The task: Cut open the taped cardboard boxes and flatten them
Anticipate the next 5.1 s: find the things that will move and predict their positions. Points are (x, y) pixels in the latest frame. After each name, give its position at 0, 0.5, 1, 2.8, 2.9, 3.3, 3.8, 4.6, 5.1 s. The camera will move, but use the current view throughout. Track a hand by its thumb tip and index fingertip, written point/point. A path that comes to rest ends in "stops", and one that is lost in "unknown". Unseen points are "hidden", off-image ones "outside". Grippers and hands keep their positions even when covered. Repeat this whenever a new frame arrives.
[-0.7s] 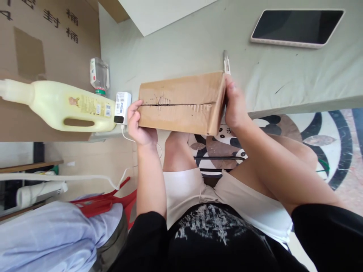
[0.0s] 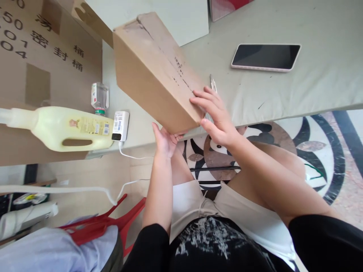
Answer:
small brown cardboard box: (158, 76) (177, 103) (181, 101) (186, 96) (186, 96) (187, 97) (186, 96) (190, 96) (192, 95)
white utility knife: (213, 85) (213, 85) (215, 90) hidden (256, 92) (263, 108) (262, 106) (273, 116) (299, 73)
left hand: (154, 118)/(177, 118) (161, 127)/(161, 123) (171, 133)/(182, 119) (192, 129)/(198, 113) stops
right hand: (200, 123)/(187, 102) (198, 139)/(191, 124) (217, 107)/(213, 100) unknown

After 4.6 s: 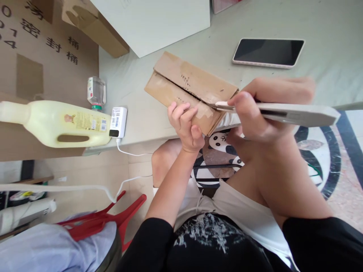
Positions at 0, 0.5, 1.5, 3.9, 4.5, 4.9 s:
small brown cardboard box: (189, 91) (192, 89) (169, 106) (163, 122) (183, 132) (183, 121)
white utility knife: (275, 112) (306, 66) (222, 93) (220, 95) stops
left hand: (193, 128)/(198, 111) (193, 126)/(198, 109) (144, 138)/(149, 134) (118, 140)/(136, 133) (137, 136)/(149, 129) (163, 137)/(157, 132)
right hand: (237, 96)/(240, 117) (232, 79)/(225, 79) (220, 116)/(205, 102) (206, 102)/(210, 113) (204, 118)/(202, 118) (211, 109)/(198, 92)

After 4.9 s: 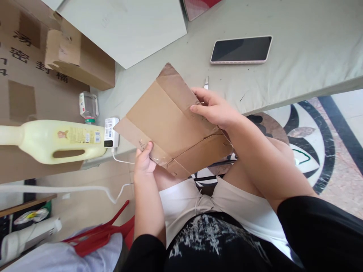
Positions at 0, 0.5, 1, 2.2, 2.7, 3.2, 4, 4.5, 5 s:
small brown cardboard box: (170, 125) (161, 120) (157, 101) hidden hidden (195, 115) (189, 113) hidden hidden
left hand: (153, 142)/(149, 138) (135, 138)/(138, 134) (128, 121)/(136, 116) (167, 118)/(170, 121) (167, 118)/(170, 120) (160, 128)/(176, 120) (140, 122)/(166, 123) (166, 108)/(175, 108) (180, 112)/(183, 111)
right hand: (192, 110)/(179, 96) (206, 85)/(201, 79) (182, 112)/(185, 114) unknown

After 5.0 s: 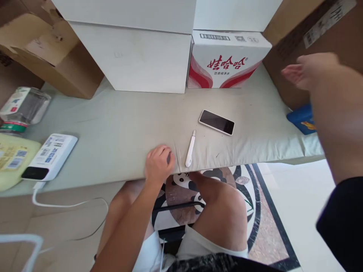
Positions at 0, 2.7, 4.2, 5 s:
left hand: (170, 153)/(172, 153) (113, 150)/(126, 139) (129, 142)/(121, 118) (123, 139)/(134, 131)

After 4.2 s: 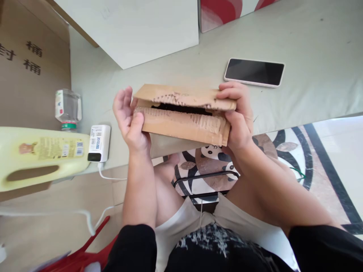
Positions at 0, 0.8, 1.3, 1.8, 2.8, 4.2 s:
brown cardboard box with torn flaps: (183, 115) (183, 115) (136, 72) (180, 81) (166, 91) (168, 91)
white utility knife: hidden hidden (230, 112) (230, 112) (215, 104) (257, 130)
left hand: (141, 119)/(125, 93) (135, 117)/(144, 107) (122, 111)/(130, 105) unknown

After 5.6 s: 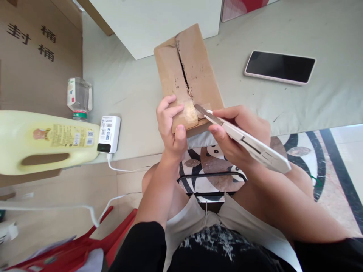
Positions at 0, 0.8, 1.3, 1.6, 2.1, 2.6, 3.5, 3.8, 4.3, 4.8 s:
brown cardboard box with torn flaps: (187, 79) (188, 79) (188, 78) (194, 79) (192, 78) (183, 79) (177, 72) (186, 70) (188, 75) (190, 69)
white utility knife: (244, 140) (251, 134) (241, 136) (260, 134) (246, 119) (240, 112) (219, 117) (220, 118) (224, 119) (224, 119)
left hand: (182, 130)/(182, 109) (181, 128)/(184, 110) (180, 134)/(181, 109) (192, 139)/(179, 105) (176, 134)/(169, 102) (146, 123)/(141, 102) (140, 114)/(118, 103) (148, 111)/(134, 102) (155, 110)/(151, 100) (147, 100)/(156, 104)
right hand: (207, 128)/(210, 119) (209, 124)/(211, 119) (204, 126)/(206, 117) (217, 121)/(214, 118) unknown

